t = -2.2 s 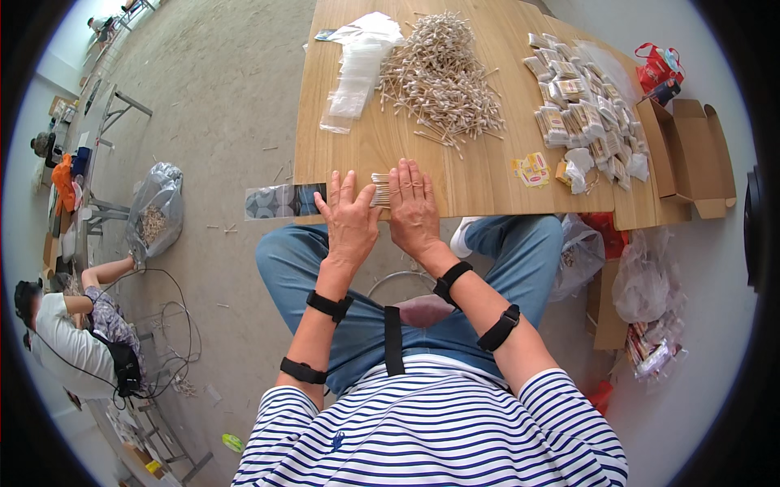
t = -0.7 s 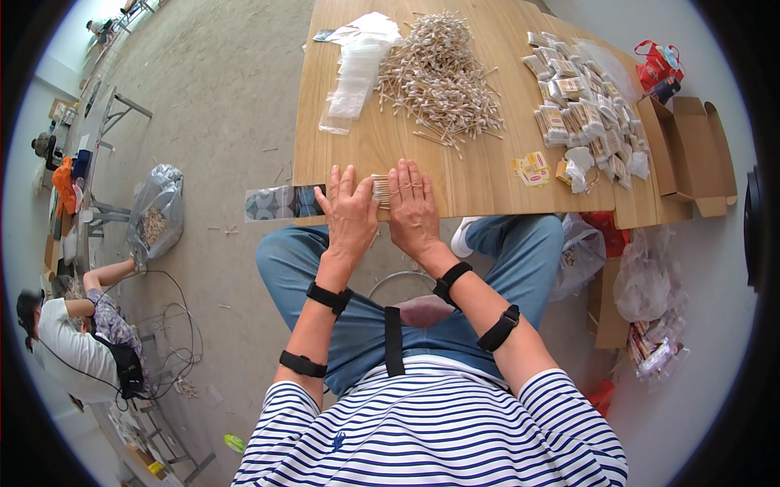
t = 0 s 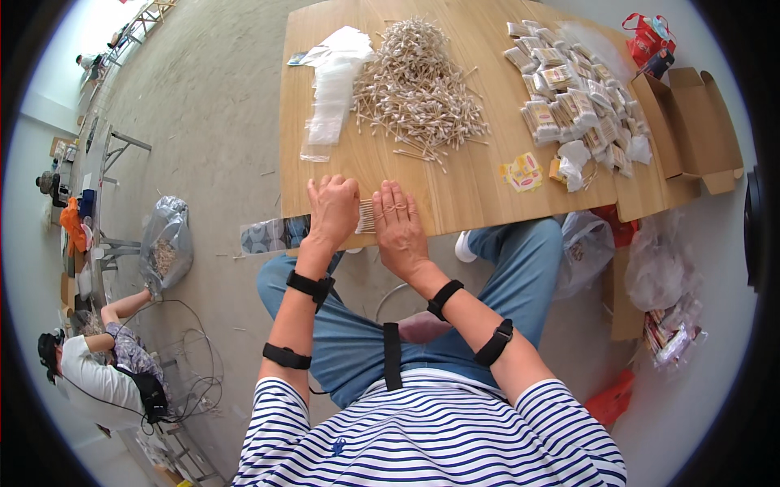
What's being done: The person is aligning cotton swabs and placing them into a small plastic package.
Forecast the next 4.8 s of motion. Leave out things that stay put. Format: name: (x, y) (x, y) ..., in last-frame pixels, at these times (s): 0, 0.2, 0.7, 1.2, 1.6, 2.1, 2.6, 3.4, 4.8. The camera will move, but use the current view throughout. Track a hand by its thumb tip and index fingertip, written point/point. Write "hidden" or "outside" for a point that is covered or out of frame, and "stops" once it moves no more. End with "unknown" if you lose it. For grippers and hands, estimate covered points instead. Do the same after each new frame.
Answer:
bundle of aligned cotton swabs: (367, 215) (365, 218) (369, 219) (370, 215) (361, 213) (364, 209) (378, 206) stops
left hand: (353, 195)/(354, 196) (349, 196)/(351, 193) (365, 164)/(368, 161) (350, 184)/(359, 177) (341, 193)/(355, 178) (354, 247)/(357, 206) (372, 244)/(358, 191) stops
right hand: (383, 226)/(378, 193) (381, 226)/(377, 193) (385, 227)/(380, 194) (385, 230)/(382, 192) (371, 215)/(376, 185) (375, 221)/(377, 185) (393, 242)/(400, 190) (391, 236)/(394, 183) (384, 238)/(393, 185)

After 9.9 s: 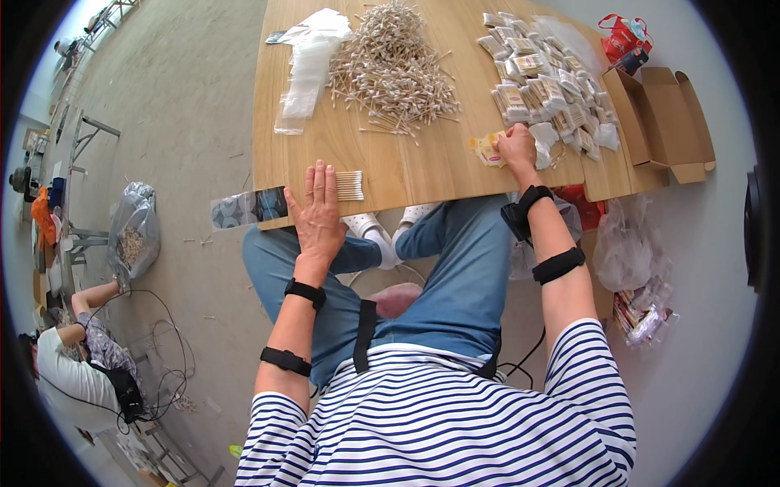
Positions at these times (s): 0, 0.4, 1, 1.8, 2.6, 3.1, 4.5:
yellow paper label: (491, 147) (499, 140) (510, 121) (353, 182) (357, 184) (351, 187) (338, 186)
right hand: (497, 139)/(506, 136) (498, 137)/(505, 138) (508, 118)/(512, 119) (361, 174)/(364, 176) (371, 193)/(368, 165) (362, 217)/(351, 165) (347, 228)/(339, 169)

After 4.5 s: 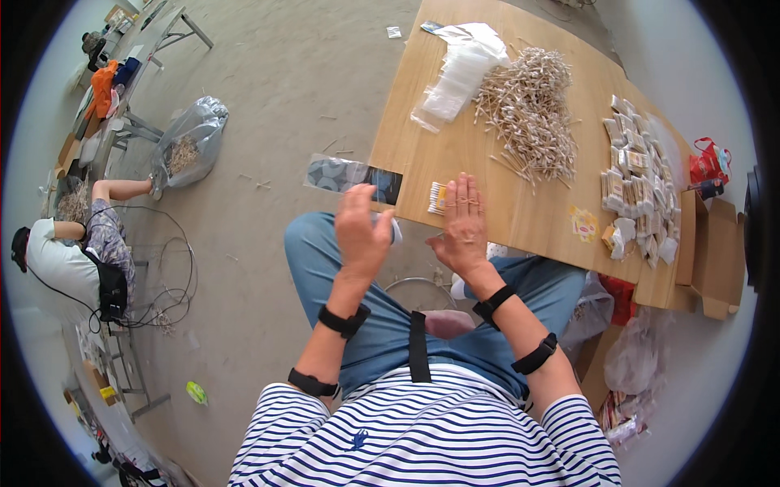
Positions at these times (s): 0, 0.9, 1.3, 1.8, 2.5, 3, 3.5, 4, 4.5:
bundle of aligned cotton swabs: (440, 198) (388, 190) (380, 187) (368, 175) (360, 178) stops
yellow paper label: (444, 197) (391, 189) (383, 186) (367, 176) stops
small clear plastic bag: (335, 174) (358, 178) (326, 173) (325, 171) (334, 176) stops
left hand: (392, 216)/(376, 185) (364, 181)/(359, 176) (358, 177)/(358, 171) (358, 173)/(358, 171) (344, 184)/(349, 194) (352, 166)/(355, 170) (354, 167)/(360, 171) (346, 163)/(356, 171) (354, 165)/(359, 171)
right hand: (431, 239)/(453, 183) (392, 232)/(398, 172) (389, 225)/(393, 170) (369, 208)/(373, 162) (367, 206)/(375, 160) (367, 203)/(375, 162) (368, 212)/(376, 164) (369, 200)/(374, 163) (367, 202)/(373, 163)

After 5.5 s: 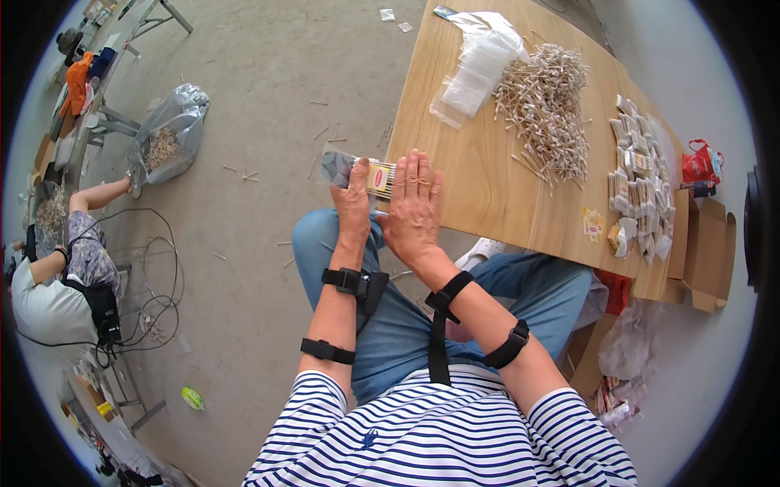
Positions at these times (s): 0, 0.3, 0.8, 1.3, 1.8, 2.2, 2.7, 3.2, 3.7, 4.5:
left hand: (362, 160)/(368, 168) (360, 161)/(367, 166) (354, 158)/(362, 165) (344, 157)/(356, 162) (350, 159)/(359, 162) (351, 158)/(359, 164) (351, 158)/(360, 166) (351, 160)/(363, 165) (359, 161)/(359, 164) (364, 203)/(362, 214)
right hand: (379, 217)/(405, 160) (378, 215)/(401, 159) (370, 216)/(382, 161) (377, 217)/(387, 162) unknown

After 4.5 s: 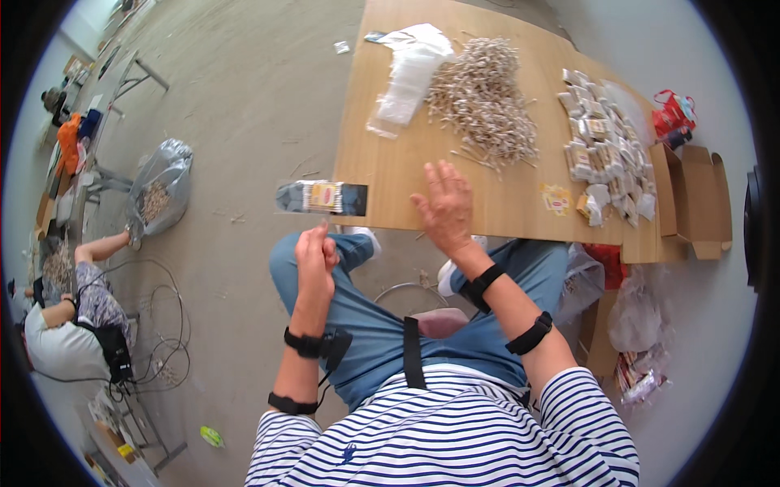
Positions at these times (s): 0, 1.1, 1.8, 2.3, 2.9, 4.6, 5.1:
small bunch of loose cotton swabs: hidden (437, 175) (436, 174) (435, 174) (440, 189) (446, 200) (446, 200)
left hand: (325, 221)/(325, 232) (446, 224)/(432, 184) (441, 223)/(430, 183) (442, 223)/(430, 182) (441, 224)/(436, 185) (449, 226)/(440, 184) unknown
right hand: (412, 202)/(429, 166) (450, 188)/(452, 185) (445, 189)/(451, 185) (446, 188)/(449, 185) (453, 198)/(452, 193) (489, 155)/(493, 155) (487, 172)/(490, 169)

